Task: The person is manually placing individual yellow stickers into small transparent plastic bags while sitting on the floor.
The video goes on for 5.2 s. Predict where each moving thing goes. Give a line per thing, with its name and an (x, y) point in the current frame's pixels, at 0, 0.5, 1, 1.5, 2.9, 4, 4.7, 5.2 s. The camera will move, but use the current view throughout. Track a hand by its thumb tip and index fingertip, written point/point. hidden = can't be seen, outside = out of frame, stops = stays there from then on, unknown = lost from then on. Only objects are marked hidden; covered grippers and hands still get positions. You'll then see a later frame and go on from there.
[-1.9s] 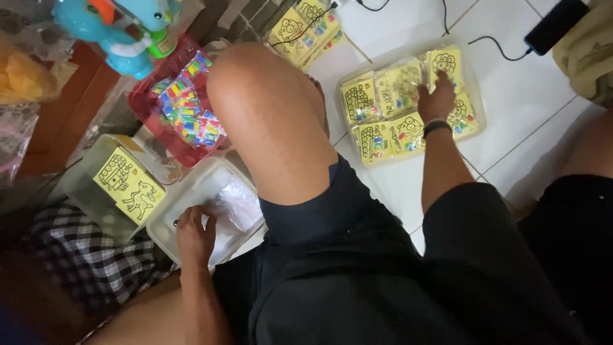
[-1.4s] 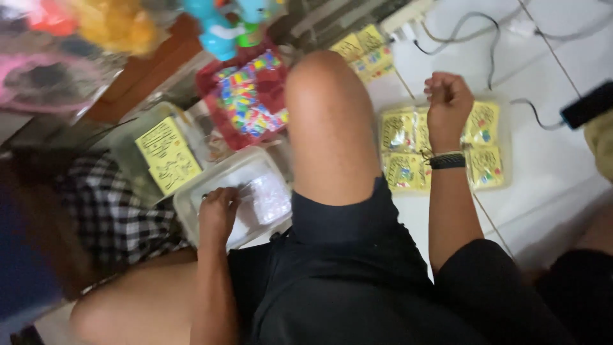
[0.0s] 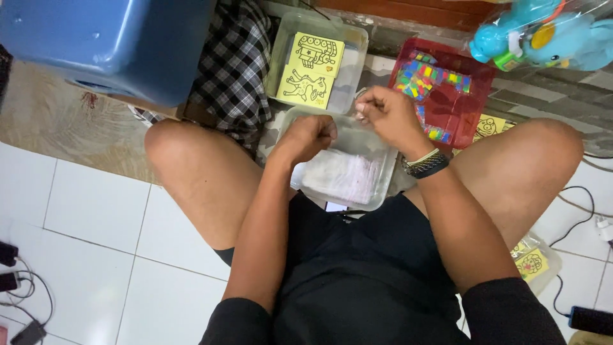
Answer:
small clear plastic bag: (345, 117) (360, 107) (350, 105) (264, 39) (232, 11) (305, 66) (283, 50) (293, 61)
yellow sticker with deer drawing: (306, 87) (306, 87) (306, 87) (306, 87) (312, 72) (335, 78) (343, 61) (347, 46)
yellow sticker with flower drawing: hidden hidden hidden hidden hidden hidden (322, 39) (312, 55)
left hand: (329, 142)/(332, 136) (348, 126)/(350, 120) (346, 120)/(341, 106) (272, 73)/(269, 60) (251, 49)/(246, 42) (326, 88)/(324, 100) (306, 74)/(302, 73) (292, 84)/(234, 44)
right hand: (359, 107)/(357, 104) (376, 90)/(378, 72) (354, 121)/(355, 114) (331, 76)/(328, 65) (333, 77)/(332, 69) (351, 96)/(364, 59) (367, 73)/(378, 67) (369, 61)/(373, 57)

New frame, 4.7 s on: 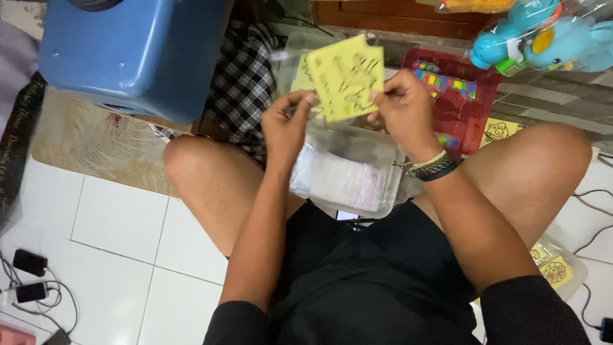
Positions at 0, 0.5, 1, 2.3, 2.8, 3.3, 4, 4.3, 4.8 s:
small clear plastic bag: (295, 75) (304, 85) (341, 90) (357, 116) (359, 117) (362, 117) (355, 113) (352, 118) (351, 108)
yellow sticker with deer drawing: (351, 82) (353, 68) (424, 46) (365, 81) (405, 59) (389, 70) (360, 114) (351, 129) (347, 125)
yellow sticker with flower drawing: (330, 63) (320, 76) stops
left hand: (316, 96)/(313, 95) (304, 105)/(250, 71) (338, 124)/(312, 71) (349, 129)/(353, 120) (350, 131)/(354, 118) (351, 131)/(357, 118) (347, 128)/(350, 119) (345, 125)/(346, 125) (339, 125)/(339, 113)
right hand: (374, 93)/(383, 88) (375, 81)/(378, 78) (422, 79)/(433, 52) (383, 106)/(402, 44) (401, 96)/(452, 15) (390, 102)/(419, 34) (380, 104)/(382, 91) (370, 119)/(368, 106) (384, 88)/(382, 74)

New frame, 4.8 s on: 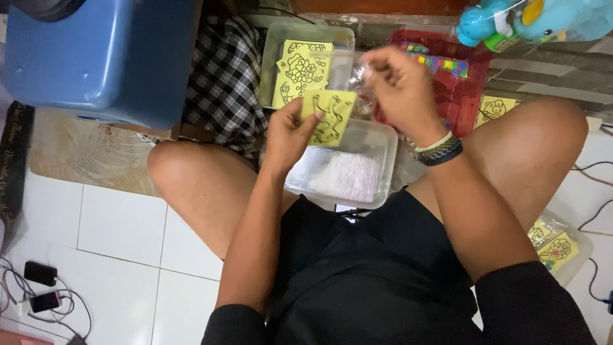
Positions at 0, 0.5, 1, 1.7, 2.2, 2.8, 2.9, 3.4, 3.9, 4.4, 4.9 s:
small clear plastic bag: (331, 100) (312, 86) (313, 87) (307, 85) (325, 90) (345, 101) (344, 101) (302, 78) (300, 74) (309, 80) (324, 93)
yellow sticker with deer drawing: (328, 118) (310, 107) (312, 109) (306, 106) (319, 108) (337, 114) (337, 116) (308, 97) (305, 97) (310, 102) (320, 106)
strip of multicoloured sand packets: hidden hidden hidden hidden (401, 56) (362, 95) (360, 99) (315, 88) (310, 93) (315, 98) (323, 104)
left hand: (320, 118)/(320, 105) (305, 105)/(304, 96) (306, 106)/(306, 97) (299, 106)/(298, 96) (308, 111)/(308, 99) (327, 119)/(328, 106) (328, 120)/(330, 108) (302, 98)/(301, 84) (298, 98)/(294, 84) (303, 103)/(300, 87) (309, 108)/(310, 94)
right hand: (363, 76)/(359, 62) (355, 129)/(354, 114) (354, 124)/(354, 121) (416, 96)/(418, 93) (410, 56)/(414, 38) (368, 88)/(368, 84) (363, 94)/(365, 90) (369, 103)/(365, 99) (358, 116)/(351, 117) (356, 93)/(363, 91) (389, 55)/(391, 50)

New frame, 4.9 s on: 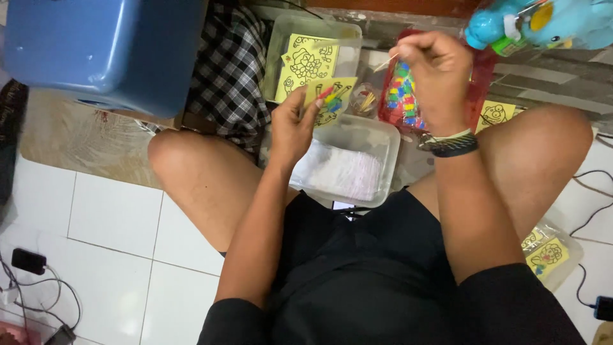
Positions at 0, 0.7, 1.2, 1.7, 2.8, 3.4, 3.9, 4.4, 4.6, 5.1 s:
small clear plastic bag: (333, 88) (354, 96) (349, 99) (346, 95) (349, 99) (335, 104) (334, 114) (335, 105) (350, 93) hidden
yellow sticker with deer drawing: (329, 101) (347, 113) (343, 116) (342, 112) (346, 118) (334, 119) (334, 114) (335, 105) (350, 93) hidden
strip of multicoloured sand packets: (331, 99) (349, 112) (349, 115) (347, 110) (345, 138) (339, 140) (335, 128) (342, 126) (365, 113) hidden
small wooden stick: (385, 63) (367, 87) (357, 106) hidden hidden hidden hidden hidden hidden hidden
left hand: (318, 103)/(319, 88) (336, 115)/(339, 101) (337, 115)/(339, 99) (333, 112)/(335, 94) (332, 108)/(333, 91) (323, 99)/(323, 81) (321, 101)/(320, 95) (314, 97)/(313, 95) (325, 98)/(322, 95) (344, 122)/(341, 109)
right hand: (402, 52)/(405, 47) (378, 74)/(382, 69) (358, 94)/(358, 91) (374, 84)/(372, 48) (363, 80)/(363, 104) (347, 100)/(341, 82) (353, 97)/(353, 94) (349, 101)/(351, 90) (362, 80)/(371, 80) unknown

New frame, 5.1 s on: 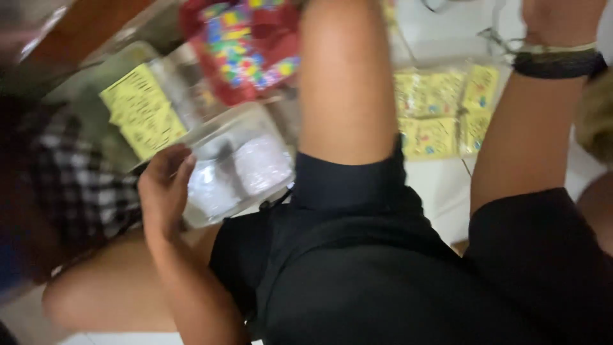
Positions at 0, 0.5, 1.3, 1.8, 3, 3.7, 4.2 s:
small clear plastic bag: hidden hidden hidden (238, 176) (181, 146) (187, 159) (74, 174)
left hand: (192, 160)/(183, 150) (220, 175)/(210, 160) (233, 181)/(228, 165) (231, 179)/(234, 173) (175, 159)/(174, 151) (185, 156)/(182, 150) (86, 184)/(81, 180)

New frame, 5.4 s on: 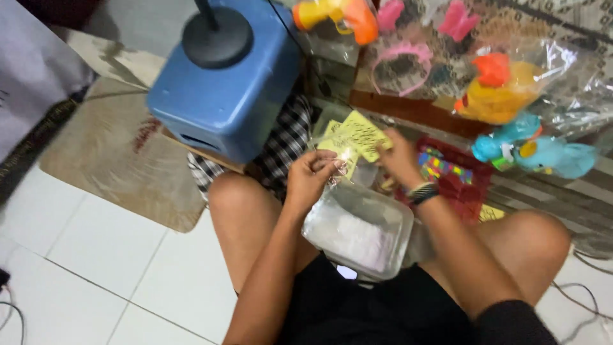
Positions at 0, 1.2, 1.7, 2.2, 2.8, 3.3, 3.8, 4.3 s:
yellow sticker with flower drawing: (365, 135) (411, 167) (400, 180) (406, 166) (399, 179) (379, 197) (365, 212) (366, 192)
small clear plastic bag: (335, 158) (381, 200) (382, 206) (382, 205) (380, 208) (382, 194) (369, 205) (373, 178)
left hand: (340, 166)/(335, 156) (381, 201)/(382, 192) (377, 198)/(376, 190) (377, 197)/(375, 190) (379, 198)/(377, 190) (374, 190)/(374, 184) (374, 186)/(371, 175) (369, 190)/(368, 181)
right hand: (376, 151)/(378, 139) (430, 161)/(431, 161) (416, 167)/(412, 162) (428, 160)/(425, 151) (409, 168)/(409, 157) (403, 184)/(407, 166) (383, 201)/(388, 197) (437, 163)/(437, 159)

